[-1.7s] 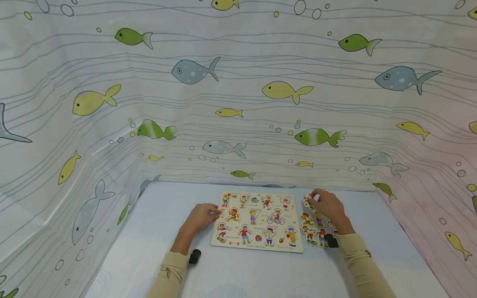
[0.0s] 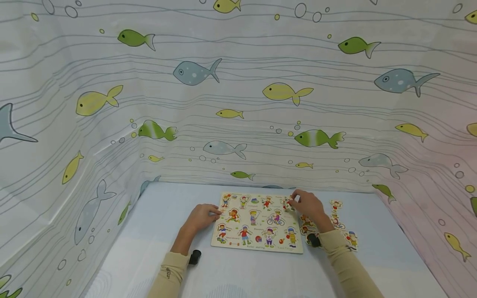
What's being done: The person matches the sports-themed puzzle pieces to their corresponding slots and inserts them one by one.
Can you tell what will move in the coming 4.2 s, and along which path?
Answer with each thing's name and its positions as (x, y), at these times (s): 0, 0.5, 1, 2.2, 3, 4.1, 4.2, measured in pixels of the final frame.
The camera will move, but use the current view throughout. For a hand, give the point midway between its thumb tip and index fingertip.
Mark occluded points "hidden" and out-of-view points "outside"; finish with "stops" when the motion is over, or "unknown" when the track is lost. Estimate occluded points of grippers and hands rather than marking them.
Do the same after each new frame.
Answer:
red-shirted soccer player puzzle piece: (288, 204) (282, 205) (277, 205) (268, 204) stops
right hand: (287, 202) (281, 204) (276, 202) (265, 201) stops

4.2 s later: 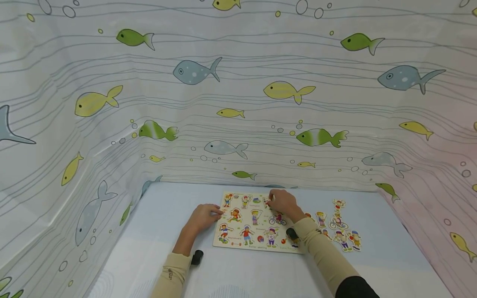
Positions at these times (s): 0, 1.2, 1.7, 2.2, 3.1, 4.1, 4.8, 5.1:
right hand: (265, 203) (267, 201) (271, 200) (278, 200) (294, 201) (312, 204) (322, 203) (325, 202)

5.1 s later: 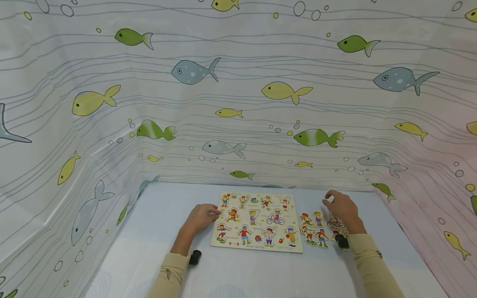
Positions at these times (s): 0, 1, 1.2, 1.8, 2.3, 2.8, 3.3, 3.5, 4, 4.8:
small child athlete puzzle piece: (335, 204) (335, 204) (335, 204) (335, 205) (335, 205) (335, 204) (333, 202) (332, 200) (325, 199) (314, 199)
right hand: (322, 202) (330, 202) (332, 203) (334, 206) (334, 207) (334, 206) (332, 204) (330, 202) (322, 200) (311, 199)

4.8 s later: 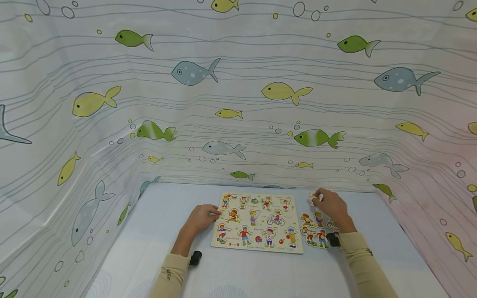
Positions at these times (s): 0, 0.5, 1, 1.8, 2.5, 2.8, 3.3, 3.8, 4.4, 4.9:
small child athlete puzzle piece: (315, 199) (308, 200) (302, 201) (295, 201) (288, 203) stops
right hand: (311, 200) (304, 202) (298, 203) (291, 202) (285, 203) stops

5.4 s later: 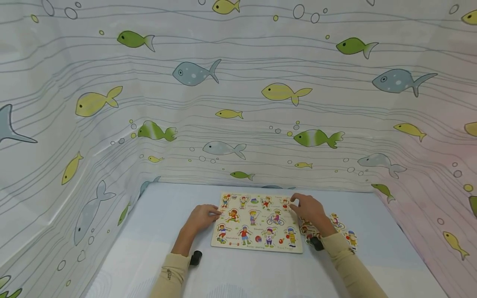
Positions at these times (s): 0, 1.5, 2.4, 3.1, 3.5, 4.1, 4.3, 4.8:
right hand: (287, 206) (300, 215) (302, 221) (303, 223) (303, 223) (304, 220) (304, 219) (301, 217)

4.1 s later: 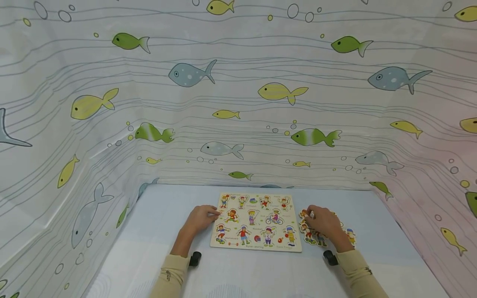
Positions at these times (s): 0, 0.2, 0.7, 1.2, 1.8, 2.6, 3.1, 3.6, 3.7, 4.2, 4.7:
running child puzzle piece: (305, 216) (304, 215) (301, 212) (295, 213) (283, 213) (268, 214) (260, 214) (254, 215) (253, 215) (244, 214) (238, 214)
right hand: (303, 219) (303, 218) (299, 216) (292, 216) (280, 216) (265, 217) (258, 217) (251, 217) (250, 217) (242, 217) (236, 217)

